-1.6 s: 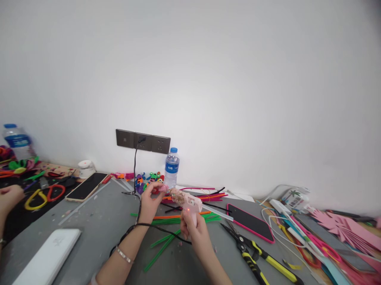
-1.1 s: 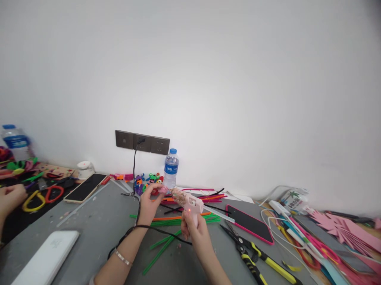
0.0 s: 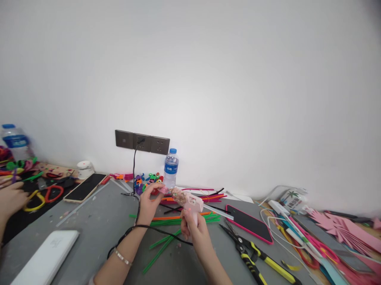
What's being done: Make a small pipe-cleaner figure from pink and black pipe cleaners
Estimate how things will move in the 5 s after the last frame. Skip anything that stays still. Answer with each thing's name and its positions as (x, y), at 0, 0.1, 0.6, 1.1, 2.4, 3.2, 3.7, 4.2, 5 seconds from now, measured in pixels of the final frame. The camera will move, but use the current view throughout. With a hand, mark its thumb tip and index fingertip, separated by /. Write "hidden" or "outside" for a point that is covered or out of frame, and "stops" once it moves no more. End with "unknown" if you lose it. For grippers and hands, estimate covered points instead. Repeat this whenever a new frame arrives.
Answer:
pink hot glue gun: (190, 203) (190, 203) (194, 198) (92, 196) (103, 210) stops
pink pipe-cleaner piece: (164, 190) (164, 190) (162, 187) (169, 192) (179, 198) (188, 209) (193, 215) (188, 209) (188, 211)
coiled black pipe cleaner: hidden hidden hidden (199, 243) (202, 242) (204, 225) (203, 217) (198, 214) (197, 216)
left hand: (163, 191)/(164, 188) (163, 190)/(163, 187) (164, 190)/(161, 185) (170, 196)/(161, 203) (181, 204)/(165, 208) (191, 215)/(174, 216) (198, 223)/(180, 221) (192, 215)/(176, 216) (192, 217)/(176, 219)
right hand: (185, 210)/(182, 221) (185, 210)/(182, 222) (191, 209)/(185, 224) (98, 219)/(103, 201) (202, 247)/(197, 237) (206, 217)/(209, 221) (202, 208)/(206, 213) (204, 212)/(202, 219) (195, 216)/(195, 219)

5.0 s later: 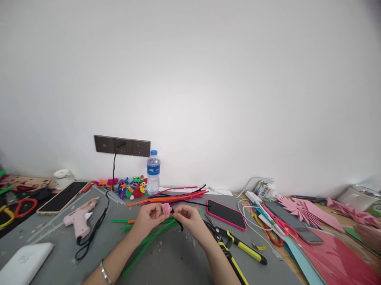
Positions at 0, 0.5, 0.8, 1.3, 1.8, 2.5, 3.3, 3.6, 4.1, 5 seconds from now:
coiled black pipe cleaner: (173, 212) (172, 208) (172, 213) (173, 212) (175, 206) (175, 204) (172, 210) (171, 211) stops
left hand: (170, 214)/(155, 218) (166, 211)/(153, 216) (167, 213)/(155, 217) (169, 213)/(155, 218) (164, 208)/(163, 202) (168, 211)/(168, 207) (171, 214)/(170, 214) (170, 214)/(170, 213) (170, 213)/(170, 209) (166, 212)/(166, 210)
right hand: (172, 213)/(175, 217) (177, 206)/(177, 213) (171, 214)/(174, 215) (172, 208)/(174, 214) (178, 205)/(180, 214) (178, 205)/(179, 212) (174, 209)/(176, 216) (171, 212)/(174, 217) (172, 208)/(174, 214) (174, 213)/(177, 220)

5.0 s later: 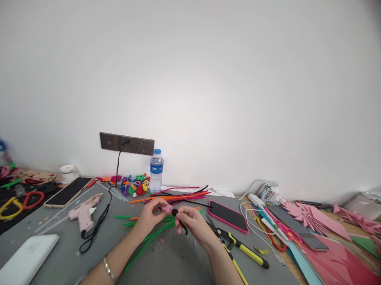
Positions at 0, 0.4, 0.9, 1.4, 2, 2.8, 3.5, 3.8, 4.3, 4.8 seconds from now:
left hand: (168, 211)/(168, 209) (166, 211)/(169, 208) (168, 209)/(171, 205) (174, 215)/(176, 211) (175, 211)/(178, 210) (174, 209)/(176, 209) (170, 212)/(171, 212) (167, 211)/(171, 209) stops
right hand: (176, 212)/(179, 219) (175, 213)/(177, 220) (181, 208)/(182, 213) (180, 207)/(182, 214) (176, 211)/(180, 216) (176, 206)/(177, 211) (178, 215)/(180, 221) (176, 214)/(180, 222) (175, 212)/(177, 219) (174, 212)/(176, 220)

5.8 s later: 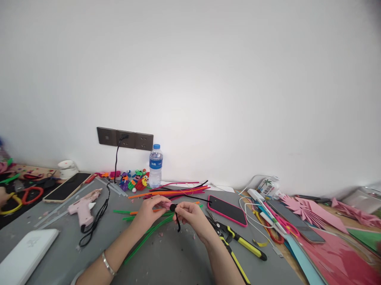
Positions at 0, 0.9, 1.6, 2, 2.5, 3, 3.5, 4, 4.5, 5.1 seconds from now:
pink pipe-cleaner piece: (167, 205) (168, 203) (173, 225) (175, 227) (175, 228) (175, 228) (172, 226) (172, 216) (171, 208) (170, 205)
coiled black pipe cleaner: (173, 208) (174, 208) (175, 236) (176, 238) (176, 238) (176, 235) (173, 232) (177, 219) (177, 206) (175, 203)
left hand: (167, 206)/(171, 204) (168, 203)/(168, 202) (178, 229)/(174, 227) (178, 232)/(174, 229) (178, 234)/(173, 230) (178, 234)/(172, 231) (176, 225)/(171, 225) (173, 205)/(172, 211) (172, 205)/(171, 213) (169, 201)/(167, 211)
right hand: (175, 206)/(177, 215) (175, 217)/(179, 217) (178, 243)/(182, 241) (181, 249)/(183, 243) (183, 245)/(185, 242) (184, 233)/(184, 232) (180, 225)/(178, 222) (183, 208)/(183, 208) (184, 203)/(182, 202) (181, 202)/(180, 199)

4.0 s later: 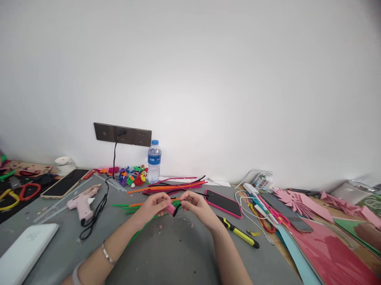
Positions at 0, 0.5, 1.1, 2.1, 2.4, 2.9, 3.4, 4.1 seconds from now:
pink pipe-cleaner piece: (171, 209) (170, 201) (168, 198) stops
coiled black pipe cleaner: (176, 211) (175, 199) (174, 197) stops
left hand: (172, 199)/(170, 205) (170, 198)/(170, 206) (167, 194)/(165, 205) (167, 194)/(166, 198) (168, 195)/(166, 198) (167, 194)/(166, 197) (166, 193)/(166, 195) (168, 196)/(164, 198)
right hand: (181, 201)/(181, 202) (182, 196)/(180, 195) (179, 196)/(178, 193) (178, 196)/(177, 197) stops

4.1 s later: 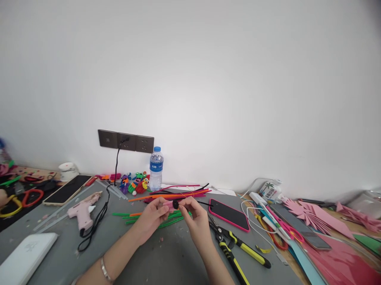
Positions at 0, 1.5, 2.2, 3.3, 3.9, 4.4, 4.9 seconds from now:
pink pipe-cleaner piece: (170, 206) (170, 208) (176, 235) (176, 228) (174, 210) (172, 207) (175, 227)
coiled black pipe cleaner: (176, 204) (176, 208) (181, 238) (183, 231) (179, 209) (178, 205) (177, 233)
left hand: (170, 206)/(166, 208) (170, 211)/(166, 213) (172, 238)/(172, 234) (175, 231)/(172, 228) (173, 212)/(167, 213) (173, 209)/(168, 210) (176, 222)/(181, 223)
right hand: (181, 204)/(180, 208) (179, 211)/(178, 216) (183, 229)/(185, 232) (185, 221)/(184, 226) (181, 206)/(180, 210) (180, 203)/(179, 207) (195, 196)/(193, 198)

